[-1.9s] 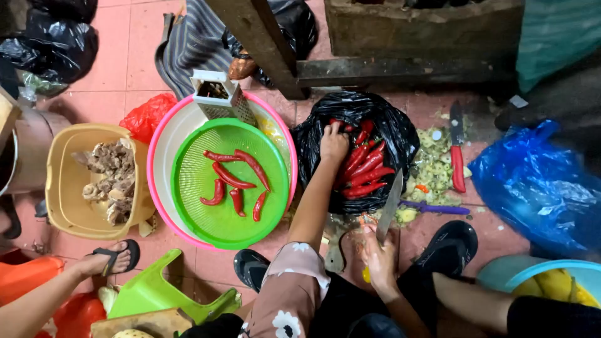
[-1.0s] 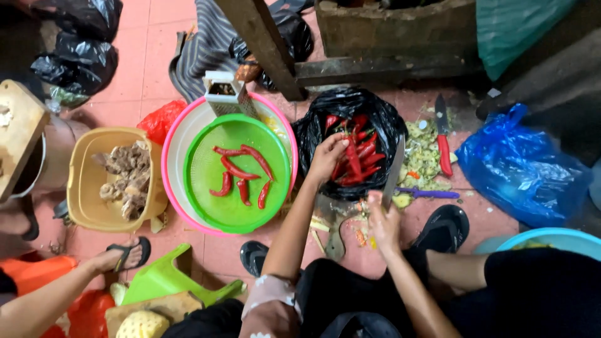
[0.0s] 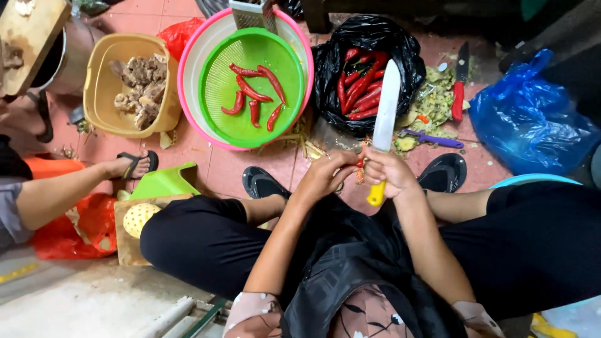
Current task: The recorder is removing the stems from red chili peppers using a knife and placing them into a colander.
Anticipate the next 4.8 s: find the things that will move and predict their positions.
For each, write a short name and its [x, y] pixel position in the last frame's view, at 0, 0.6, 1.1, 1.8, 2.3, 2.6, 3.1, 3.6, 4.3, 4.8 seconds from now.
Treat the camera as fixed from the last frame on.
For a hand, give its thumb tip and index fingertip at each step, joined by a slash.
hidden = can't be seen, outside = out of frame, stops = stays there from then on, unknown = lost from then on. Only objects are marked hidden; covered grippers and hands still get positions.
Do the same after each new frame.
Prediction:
yellow-handled knife: [383, 134] [367, 134] [371, 138] [339, 160] [341, 160] [343, 161] [351, 157] [363, 146] [340, 153] [339, 154]
red chili pepper: [359, 163] [342, 157] [324, 141] [269, 124] [269, 127] [270, 125] [300, 128] [332, 142] [326, 135] [326, 135]
left hand: [358, 168]/[358, 164] [349, 161]/[345, 144] [343, 153]/[336, 144] [275, 129]/[277, 130] [279, 130]/[278, 133] [284, 129]/[280, 133] [309, 144]/[305, 139] [332, 168]/[332, 158] [332, 150]/[330, 147] [340, 156]/[332, 141]
right hand: [366, 149]/[373, 159] [354, 160]/[356, 151] [348, 145]/[357, 162] [339, 172]/[352, 141] [340, 169]/[354, 141] [341, 171]/[353, 144] [347, 164]/[360, 141] [357, 151]/[372, 137] [350, 145]/[350, 178] [345, 153]/[340, 146]

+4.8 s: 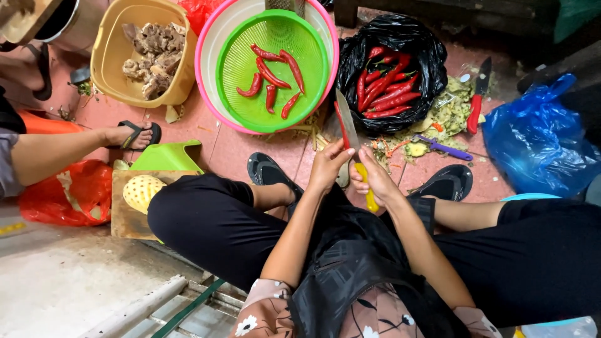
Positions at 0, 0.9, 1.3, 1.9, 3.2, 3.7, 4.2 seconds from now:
red chili pepper: [344, 130] [345, 138] [342, 147] [333, 140] [337, 144] [340, 149] [341, 149]
left hand: [355, 152]/[348, 136] [342, 146]/[349, 150] [343, 138]/[342, 137] [329, 134]/[332, 131] [324, 132]/[326, 137] [328, 141]/[329, 144] [330, 144]/[331, 147]
right hand: [362, 150]/[356, 142] [367, 144]/[365, 172] [365, 146]/[368, 176] [362, 142]/[369, 172] [355, 165]/[348, 143] [355, 159]/[350, 147] [351, 155]/[352, 146]

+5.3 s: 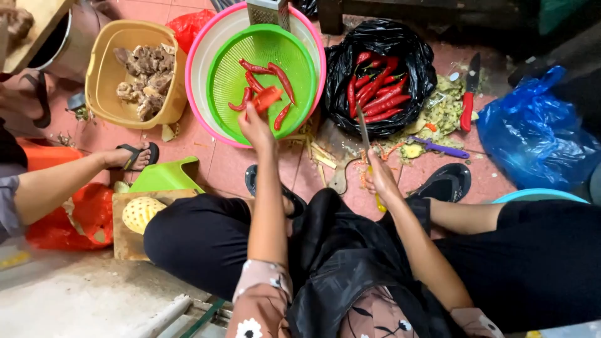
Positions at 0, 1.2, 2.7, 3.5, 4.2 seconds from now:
yellow-handled knife: [368, 150] [409, 139] [346, 143] [350, 148] [365, 155]
red chili pepper: [266, 99] [283, 76] stops
long red chili pepper: hidden [370, 120] [334, 154] [330, 163] [331, 156]
left hand: [248, 103]/[251, 105] [375, 103]/[373, 98] [341, 162]/[342, 149] [345, 165]/[344, 156] [338, 160]/[339, 150]
right hand: [373, 151]/[364, 165] [393, 141]/[389, 143] [359, 162]/[350, 138] [353, 168]/[352, 151] [357, 167]/[358, 161]

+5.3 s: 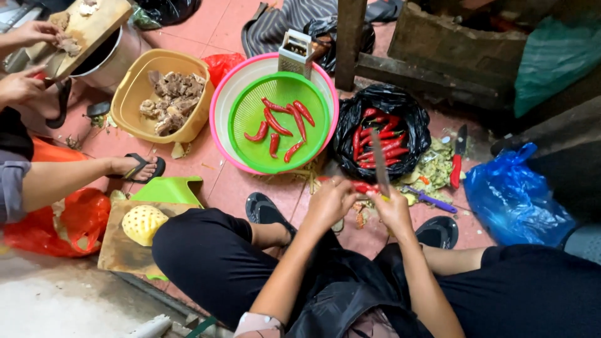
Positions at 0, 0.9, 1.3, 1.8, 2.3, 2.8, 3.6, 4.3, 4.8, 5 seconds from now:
yellow-handled knife: [383, 180] [361, 208] [361, 210] [361, 208] [362, 211] [365, 209] [381, 200] [360, 200] [353, 191] [358, 201]
long red chili pepper: [349, 185] [290, 164] [292, 166] [290, 169] [295, 163] [310, 155] [336, 170] [334, 168] [336, 170] [339, 170]
left hand: [356, 199]/[352, 193] [300, 166]/[304, 168] [302, 166]/[306, 169] [304, 167]/[306, 171] [310, 174]/[309, 172] [323, 190]/[322, 185] [329, 190]/[330, 192] [345, 191]/[339, 177] stops
right hand: [368, 198]/[373, 190] [357, 215]/[373, 189] [355, 217]/[372, 193] [354, 214]/[369, 194] [356, 217]/[370, 196] [357, 214]/[370, 193] [375, 203]/[390, 189] [369, 189]/[362, 219] [360, 199]/[352, 188] [364, 197]/[352, 187]

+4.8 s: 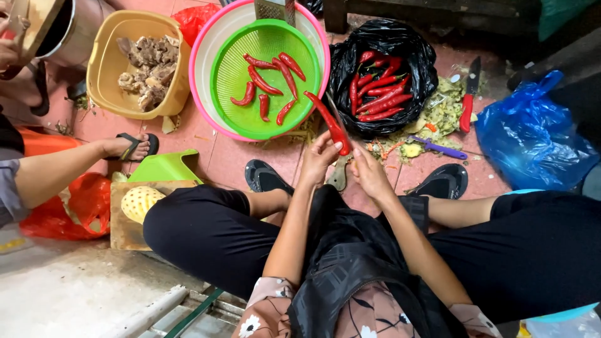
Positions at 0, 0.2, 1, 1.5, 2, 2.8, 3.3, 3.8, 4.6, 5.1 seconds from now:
yellow-handled knife: [349, 143] [355, 153] [352, 146] [361, 154] [359, 155] [344, 149] [345, 148] [344, 142] [354, 153] [338, 148]
long red chili pepper: [331, 122] [334, 121] [336, 126] [343, 136] [329, 142] [322, 143] [322, 143] [326, 143] [289, 127] [317, 136]
left hand: [342, 145]/[335, 131] [343, 147]/[338, 132] [348, 150]/[346, 141] [341, 149]/[342, 146] [328, 136]/[325, 130] [319, 133]/[317, 134] [313, 132]/[319, 136] [312, 133]/[318, 134] [262, 109]/[285, 123] [306, 126]/[321, 116]
right hand: [357, 150]/[349, 140] [360, 148]/[348, 138] [357, 148]/[352, 146] [368, 143]/[359, 157] [364, 148]/[357, 162] [353, 159]/[347, 142] [350, 156]/[348, 144] [350, 152]/[349, 144] [357, 159]/[365, 144] [347, 157]/[339, 137]

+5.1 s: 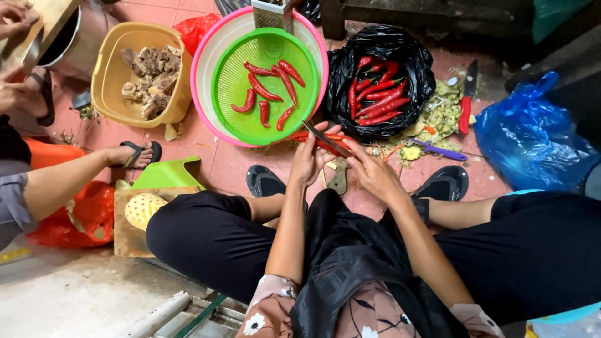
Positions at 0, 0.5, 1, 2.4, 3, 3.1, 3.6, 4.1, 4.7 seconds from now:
yellow-handled knife: [343, 152] [343, 155] [341, 154] [423, 132] [422, 58] [424, 33] [461, 67] [419, 71] [392, 66]
long red chili pepper: [321, 141] [328, 142] [327, 142] [262, 94] stops
black plastic bag of chilies: [380, 83] [380, 83] [380, 83] [380, 83] [370, 63] [367, 50] [384, 61] [390, 73] [386, 67]
left hand: [311, 131]/[325, 122] [306, 134]/[326, 127] [303, 136]/[324, 130] [377, 98]/[375, 85] [359, 112]/[357, 103] [367, 110]/[364, 101] [380, 123]/[376, 108] [354, 100]/[347, 83] [363, 115]/[359, 100]
right hand: [352, 161]/[343, 141] [352, 165]/[345, 148] [344, 163]/[341, 148] [408, 136]/[431, 134] [410, 73]/[414, 73] [411, 50]/[412, 49] [452, 75]/[474, 54] [423, 77]/[422, 59] [394, 74]/[404, 56]

